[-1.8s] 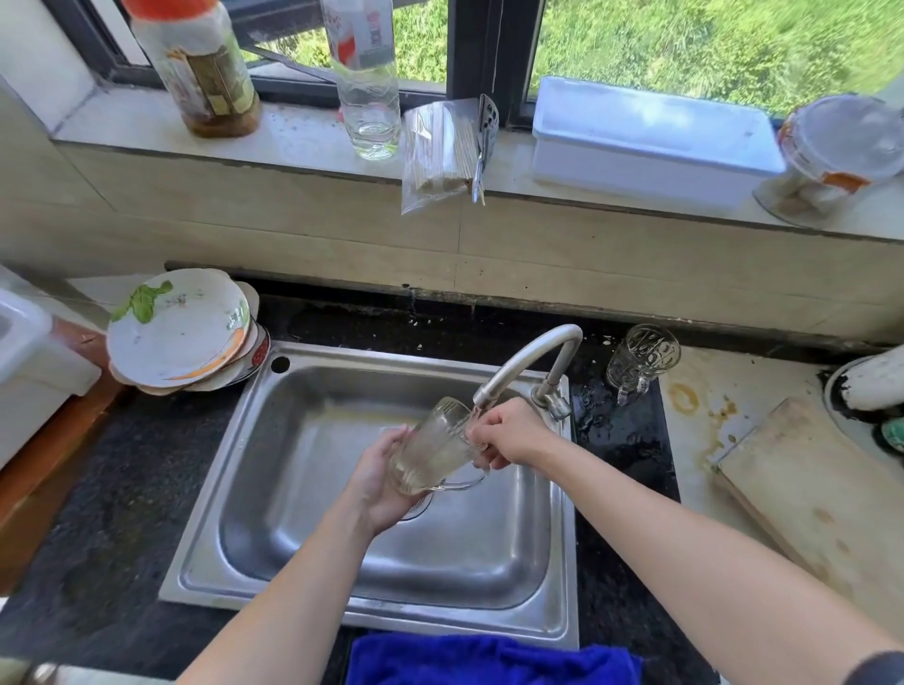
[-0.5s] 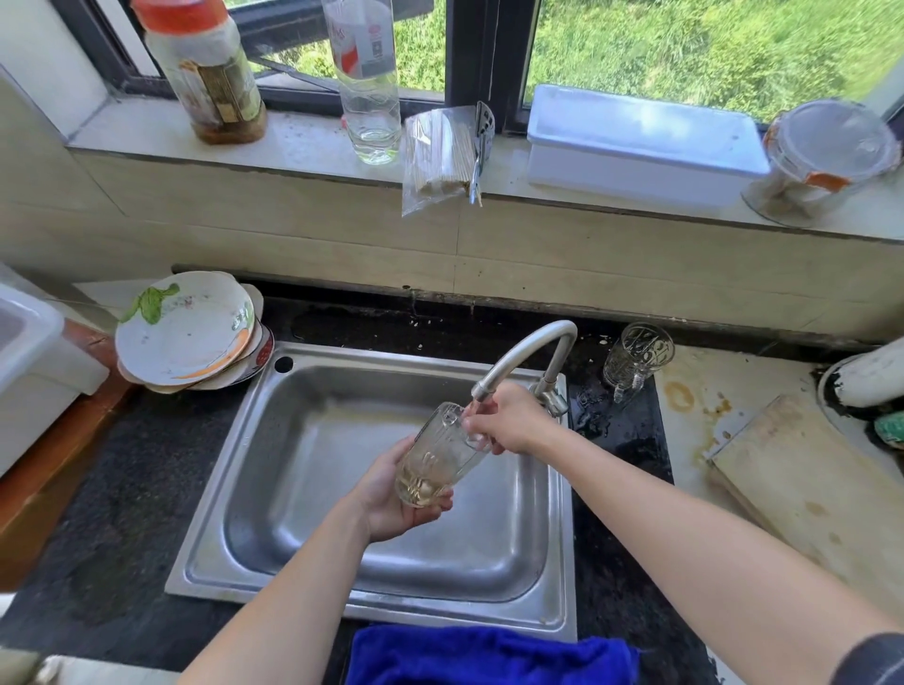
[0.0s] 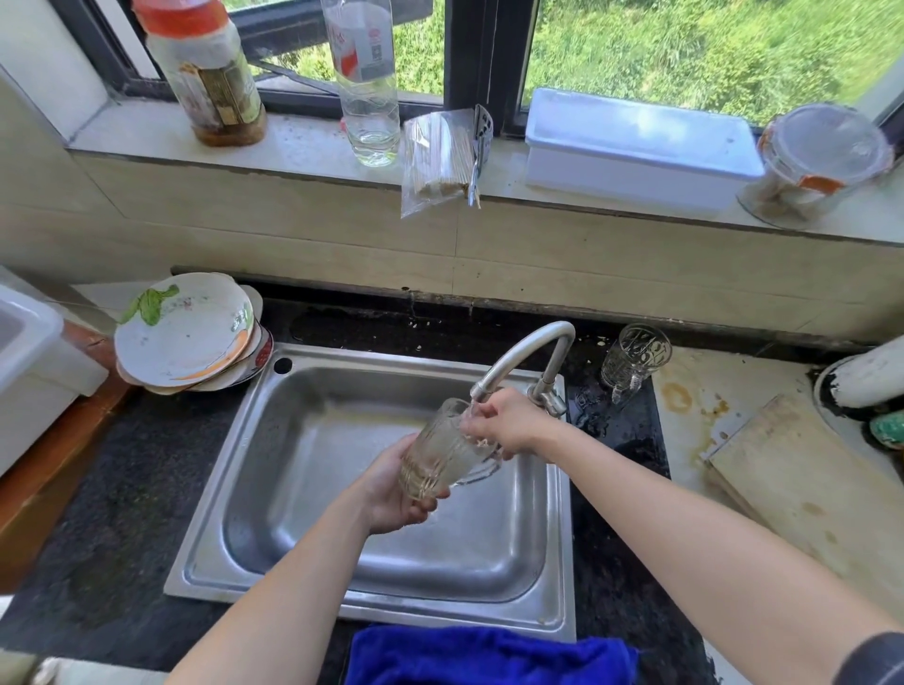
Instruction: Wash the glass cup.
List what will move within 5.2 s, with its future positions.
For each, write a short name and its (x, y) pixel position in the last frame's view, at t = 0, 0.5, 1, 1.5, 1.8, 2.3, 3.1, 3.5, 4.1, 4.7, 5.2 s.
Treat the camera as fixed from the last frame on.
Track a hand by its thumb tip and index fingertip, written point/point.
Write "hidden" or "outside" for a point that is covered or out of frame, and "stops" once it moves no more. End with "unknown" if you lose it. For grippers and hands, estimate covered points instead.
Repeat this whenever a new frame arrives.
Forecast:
ribbed clear glass mug: (442, 451) (433, 436) (461, 425) (461, 407) (455, 399) (456, 410) (451, 429) (438, 417) (449, 406) (436, 437) (442, 441)
left hand: (430, 434)/(452, 470) (427, 396)/(416, 421) (433, 410)/(437, 423) (440, 382)/(453, 394) (447, 362)/(452, 381) (459, 374)/(466, 400) (451, 400)/(455, 423) (426, 382)/(447, 404) (432, 388)/(463, 403) (434, 416)/(446, 437) (435, 409)/(446, 425)
right hand: (458, 427)/(471, 431) (463, 440)/(451, 439) (496, 405)/(499, 429) (511, 426)/(495, 412) (495, 456)/(462, 432) (481, 453)/(464, 429) (465, 452)/(457, 437) (470, 456)/(443, 437) (439, 431)/(433, 421) (457, 472)/(455, 461) (458, 467)/(450, 450)

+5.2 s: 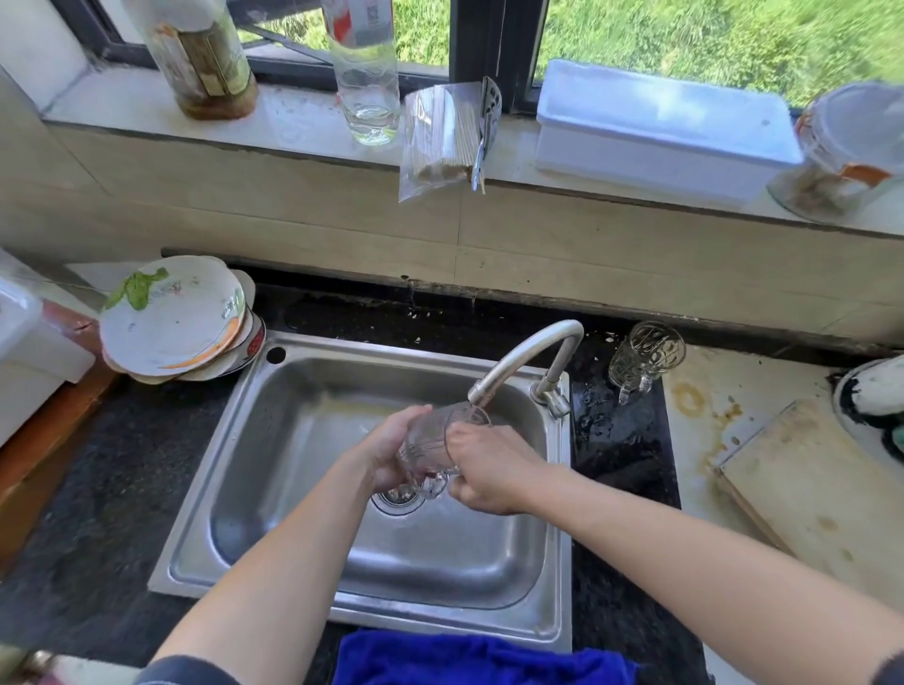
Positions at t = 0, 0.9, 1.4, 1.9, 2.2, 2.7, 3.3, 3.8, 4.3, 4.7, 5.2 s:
ribbed clear glass mug: (438, 442) (453, 435) (503, 440) (474, 423) (476, 421) (463, 428) (464, 433) (468, 439) (466, 437) (454, 420) (461, 431)
left hand: (432, 408)/(444, 423) (438, 429)/(452, 446) (474, 391)/(472, 406) (447, 404)/(447, 404) (448, 413)/(457, 425) (432, 446)/(443, 435) (427, 411)/(448, 410) (438, 423)/(445, 443) (435, 416)/(439, 421) (434, 426)/(440, 440) (433, 416)/(442, 432)
right hand: (454, 471)/(446, 452) (452, 437)/(464, 414) (498, 411)/(473, 424) (475, 426)/(486, 386) (493, 386)/(494, 397) (486, 390)/(478, 400) (491, 387)/(484, 409) (484, 391)/(506, 393) (487, 388)/(486, 394) (456, 393)/(480, 387) (484, 389)/(512, 388)

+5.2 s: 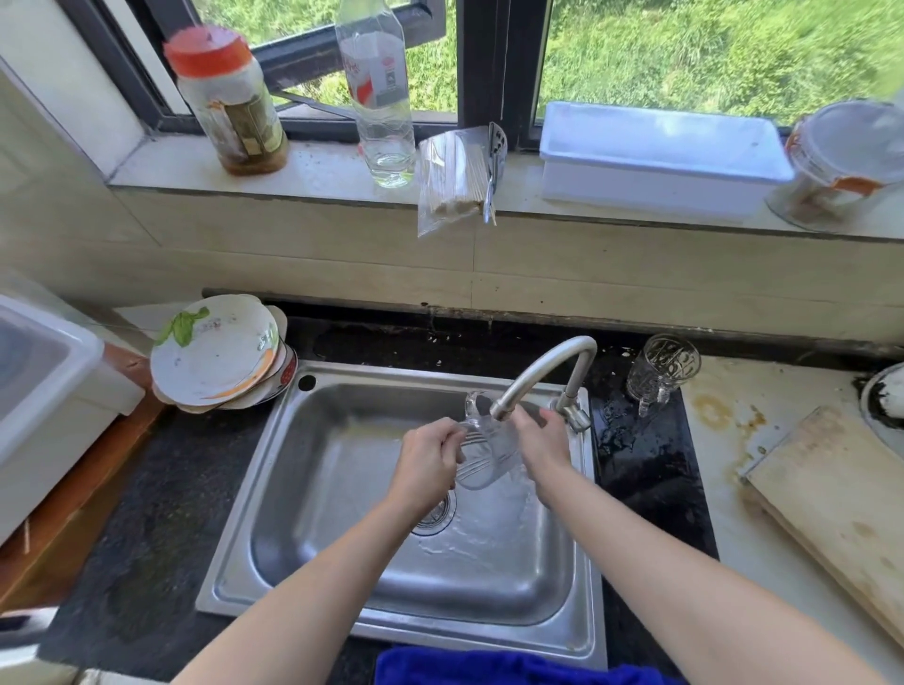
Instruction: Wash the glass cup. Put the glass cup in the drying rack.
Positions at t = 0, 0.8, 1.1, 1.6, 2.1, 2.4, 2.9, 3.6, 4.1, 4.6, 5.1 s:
ribbed clear glass mug: (484, 446) (480, 451) (477, 448) (477, 452) (492, 438) (516, 444) (489, 455) (512, 453) (714, 462) outside hidden
left hand: (457, 433)/(466, 448) (451, 432)/(457, 449) (437, 447)/(444, 457) (429, 467)/(447, 469) (479, 460)/(476, 431) (487, 452)/(510, 445) (459, 438)/(472, 428) (501, 440)/(506, 439) (610, 431)/(609, 455) outside/(899, 564) outside
right hand: (504, 405)/(532, 404) (479, 413)/(489, 407) (465, 430)/(491, 424) (500, 404)/(489, 426) (508, 428)/(503, 419) (526, 416)/(504, 430) (495, 422)/(482, 439) (521, 477)/(540, 475) (673, 463)/(692, 498) outside unknown

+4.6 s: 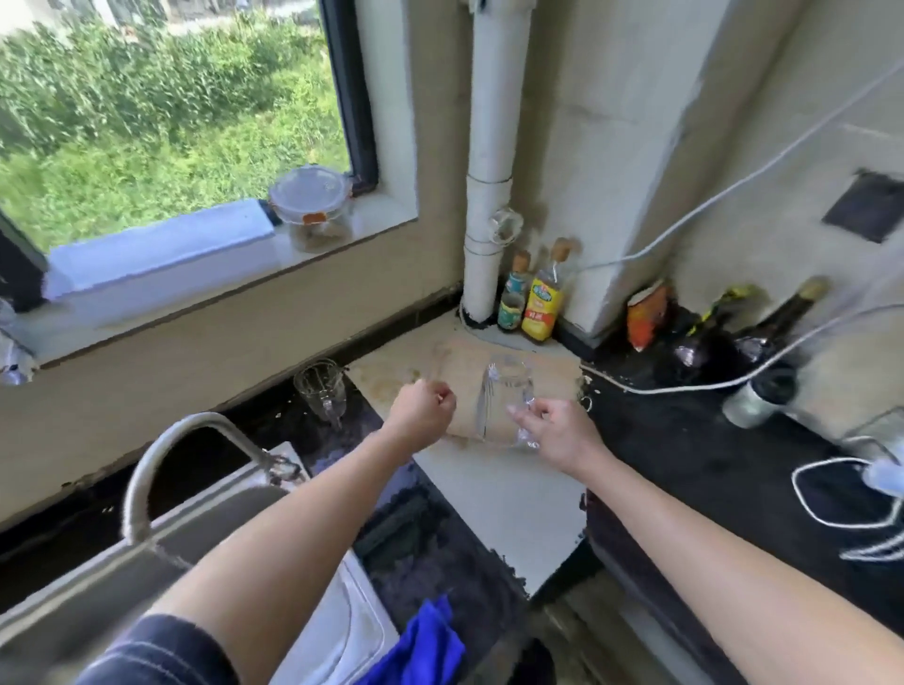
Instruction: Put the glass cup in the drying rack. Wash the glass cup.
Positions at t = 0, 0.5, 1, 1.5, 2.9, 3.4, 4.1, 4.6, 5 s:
ribbed clear glass mug: (504, 401) outside outside hidden outside outside hidden hidden hidden
left hand: (449, 395)/(449, 415) (791, 503)/(780, 517) outside outside outside outside (850, 583)/(820, 565) (469, 549)/(458, 546) (329, 536)/(326, 530)
right hand: (508, 406)/(534, 435) outside outside outside outside outside (883, 581)/(863, 568) (542, 492)/(537, 481) (381, 437)/(384, 415)

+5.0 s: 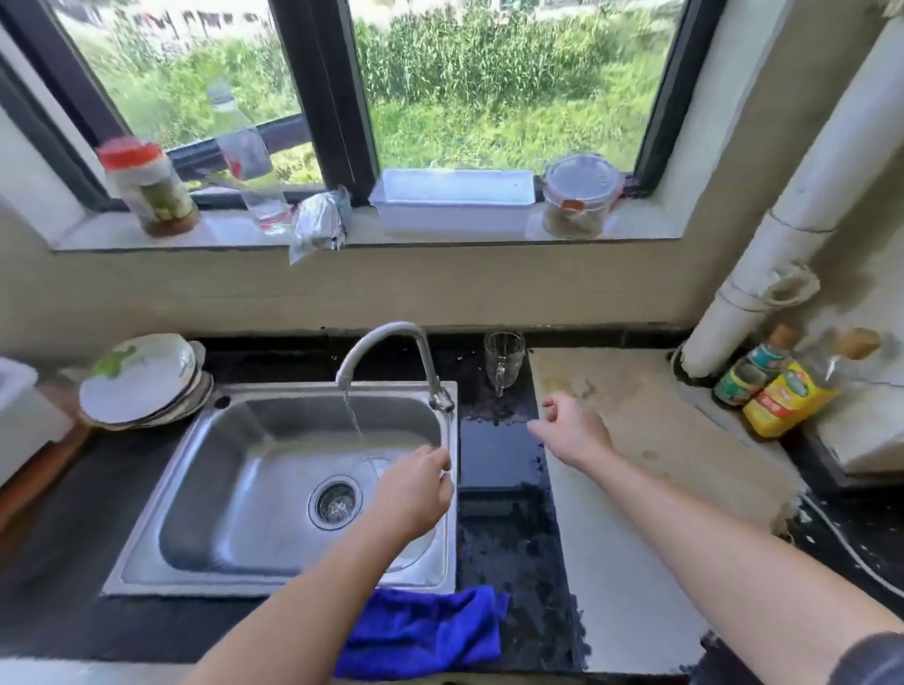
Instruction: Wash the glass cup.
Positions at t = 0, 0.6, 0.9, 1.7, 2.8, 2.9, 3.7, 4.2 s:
patterned clear glass mug: (504, 359) (499, 357) (471, 378) (333, 450) (331, 435) (328, 436) (335, 434) (326, 439)
left hand: (446, 470)/(446, 465) (418, 462)/(419, 461) (403, 454)/(407, 454) (299, 466)/(317, 462) (320, 422)/(335, 432) (319, 422)/(338, 433) (316, 416)/(343, 426) (313, 425)/(335, 438)
right hand: (527, 422)/(540, 406) (483, 359)/(505, 329) (454, 372)/(476, 341) (331, 414)/(346, 422) (337, 410)/(350, 400) (335, 406)/(349, 408) (354, 420)/(355, 425) (348, 422)/(351, 424)

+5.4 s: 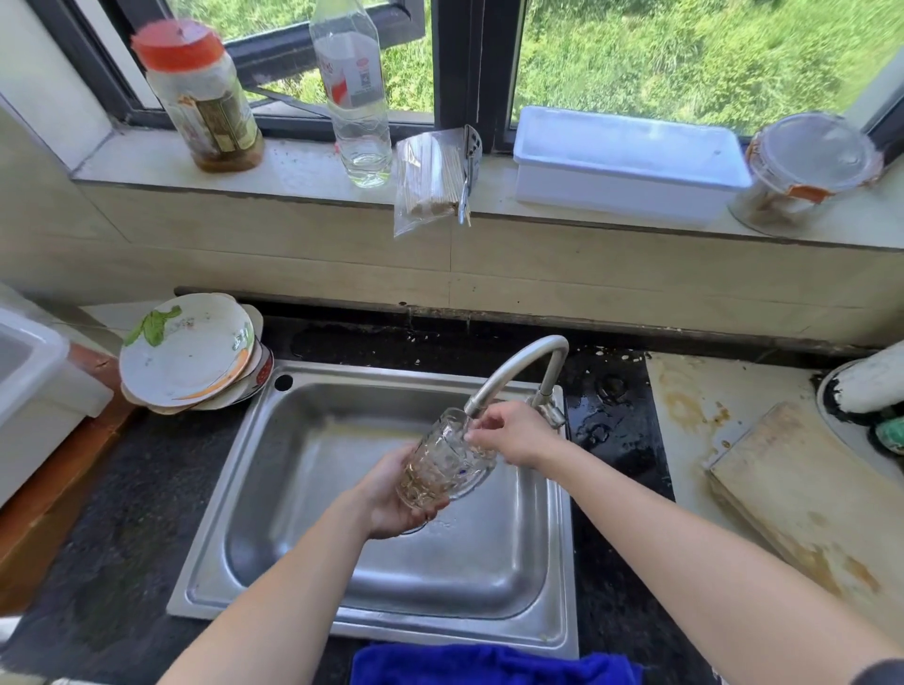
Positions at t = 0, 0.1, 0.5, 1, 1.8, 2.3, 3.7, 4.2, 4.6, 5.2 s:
patterned clear glass mug: (444, 462) (449, 462) (439, 457) (455, 431) (442, 450) (433, 447) (438, 438) (454, 447) (437, 438) (459, 456)
left hand: (434, 445)/(456, 476) (429, 441)/(451, 493) (431, 416)/(422, 465) (427, 457)/(438, 456) (450, 427)/(451, 443) (435, 424)/(435, 438) (447, 423)/(460, 436) (444, 423)/(452, 429) (425, 410)/(434, 414) (434, 457)/(445, 465)
right hand: (463, 436)/(473, 437) (468, 437)/(473, 450) (452, 467)/(435, 475) (480, 446)/(479, 443) (497, 471)/(473, 455) (481, 486)/(446, 468) (481, 460)/(453, 464) (468, 478)/(453, 470) (463, 484)/(447, 457) (503, 482)/(496, 494)

